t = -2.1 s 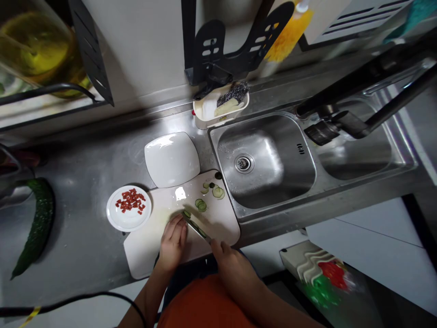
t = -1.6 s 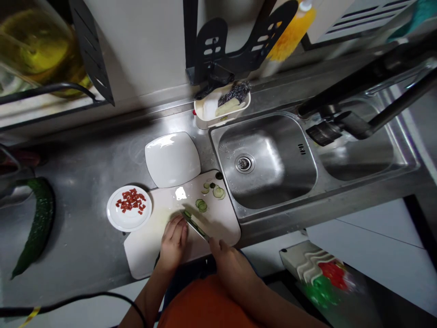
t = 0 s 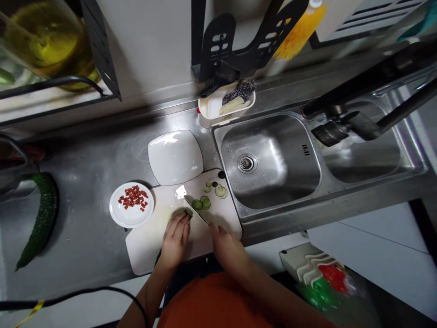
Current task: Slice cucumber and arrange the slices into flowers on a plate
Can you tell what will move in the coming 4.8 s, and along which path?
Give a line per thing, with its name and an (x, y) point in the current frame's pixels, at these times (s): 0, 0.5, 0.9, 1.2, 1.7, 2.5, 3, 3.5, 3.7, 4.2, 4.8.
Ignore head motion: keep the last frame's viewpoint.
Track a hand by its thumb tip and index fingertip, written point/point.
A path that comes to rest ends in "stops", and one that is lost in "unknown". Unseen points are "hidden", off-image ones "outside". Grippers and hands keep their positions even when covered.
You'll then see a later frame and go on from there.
kitchen knife: (202, 216) (204, 231) (204, 232) (202, 231) (200, 229) (197, 221) (196, 219) (204, 231) (205, 232) (203, 232) (200, 227)
right hand: (220, 238)/(209, 232) (226, 253)/(212, 243) (228, 254)/(211, 245) (226, 253)/(211, 245) (223, 250)/(209, 243) (216, 239)/(206, 236) (214, 236)/(204, 232) (226, 254)/(212, 245) (228, 257)/(212, 245) (226, 254)/(211, 246) (222, 248)/(208, 241)

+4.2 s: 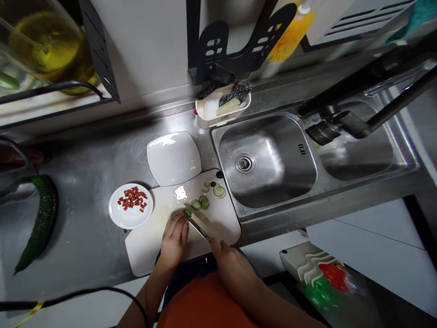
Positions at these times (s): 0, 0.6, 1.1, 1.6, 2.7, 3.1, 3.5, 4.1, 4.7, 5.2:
kitchen knife: (202, 231) (199, 227) (196, 221) (196, 219) (200, 228) (202, 232) (201, 231) (198, 227) (195, 221) (194, 219)
right hand: (225, 253)/(211, 245) (220, 247)/(207, 240) (214, 240)/(204, 236) (213, 236)/(203, 231) unknown

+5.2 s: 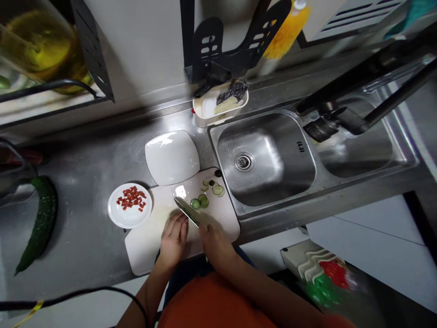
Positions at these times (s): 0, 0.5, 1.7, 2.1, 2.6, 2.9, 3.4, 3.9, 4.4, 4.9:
kitchen knife: (193, 218) (201, 229) (200, 229) (197, 225) (194, 219) (193, 218) (195, 217) (200, 217) stops
cucumber with a cut end: (171, 236) (171, 236) (171, 236) (171, 236) (171, 237) (170, 236) (167, 246) (128, 260) (119, 256) (123, 260)
left hand: (185, 224)/(188, 216) (184, 224)/(187, 216) (184, 224)/(187, 217) (184, 224)/(187, 217) (185, 224)/(188, 216) (185, 224)/(188, 216) (181, 235)/(177, 218) (144, 253)/(142, 237) (134, 249)/(131, 233) (200, 242)/(203, 227)
right hand: (209, 233)/(201, 231) (222, 250)/(209, 240) (221, 249)/(208, 243) (218, 246)/(206, 240) (210, 237)/(201, 233) (208, 234)/(200, 231) (212, 232)/(202, 225) (221, 229)/(210, 221) stops

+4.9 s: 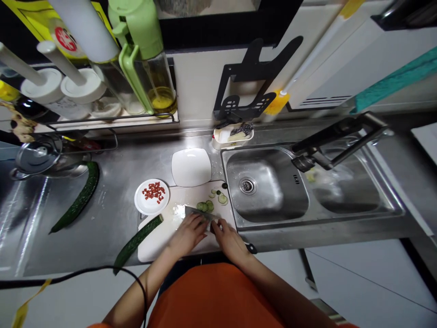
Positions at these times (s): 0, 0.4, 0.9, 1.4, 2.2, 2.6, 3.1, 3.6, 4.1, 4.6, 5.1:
kitchen knife: (206, 218) (211, 222) (212, 226) (212, 225) (213, 227) (210, 224) (204, 222) (203, 220) (210, 229) (211, 228) (214, 234)
thin cucumber slice: hidden hidden (201, 205) (201, 205) (189, 208) (187, 210) (186, 210) (186, 210) (182, 208) (179, 207) (176, 205)
left hand: (205, 235)/(209, 223) (209, 233)/(212, 232) (200, 205)/(204, 197) (201, 208)/(202, 203) (185, 209)/(187, 206) (182, 210)/(184, 213) (181, 211)/(183, 214) (181, 211)/(183, 214) (179, 208)/(180, 212) (187, 206)/(187, 202) (205, 209)/(211, 204)
right hand: (222, 233)/(212, 222) (227, 237)/(215, 226) (229, 238)/(217, 227) (230, 238)/(217, 226) (231, 240)/(221, 235) (226, 241)/(218, 235) (218, 237)/(210, 232) (217, 236)/(208, 233) (230, 247)/(217, 238) (229, 246)/(218, 239) (234, 248)/(223, 242)

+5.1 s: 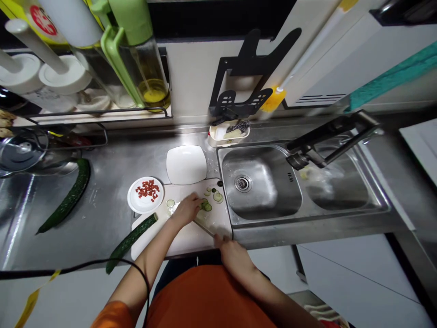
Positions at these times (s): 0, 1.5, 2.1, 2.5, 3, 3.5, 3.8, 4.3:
kitchen knife: (208, 231) (205, 224) (201, 220) (201, 222) (206, 228) stops
thin cucumber slice: (203, 202) (184, 209) (184, 210) (184, 210) (171, 203) stops
left hand: (200, 207)/(206, 201) (179, 211)/(181, 214) (178, 211)/(180, 215) (179, 211)/(180, 215) (169, 205)/(169, 207) (183, 204)/(185, 202) (196, 207)/(196, 204) (196, 207)/(197, 205)
right hand: (228, 245)/(217, 239) (223, 242)/(212, 236) (216, 238)/(207, 234) (215, 239)/(207, 234) (226, 247)/(213, 238) stops

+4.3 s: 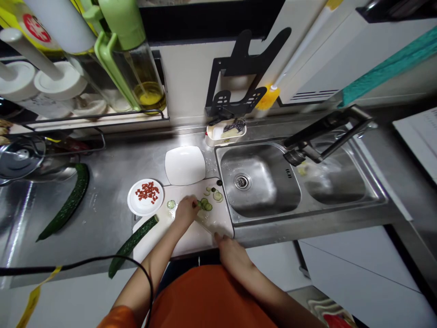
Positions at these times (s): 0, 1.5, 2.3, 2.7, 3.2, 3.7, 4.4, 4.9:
thin cucumber slice: (199, 204) (185, 213) (185, 212) (185, 212) (172, 204) stops
left hand: (196, 207)/(197, 205) (181, 214)/(184, 212) (181, 213)/(182, 212) (181, 212)/(183, 211) (171, 206)/(170, 205) (184, 206)/(187, 200) (196, 208)/(198, 202) (193, 205)/(196, 204)
right hand: (228, 246)/(216, 236) (228, 246)/(217, 238) (218, 241)/(209, 237) (221, 246)/(211, 239) (227, 249)/(215, 240) unknown

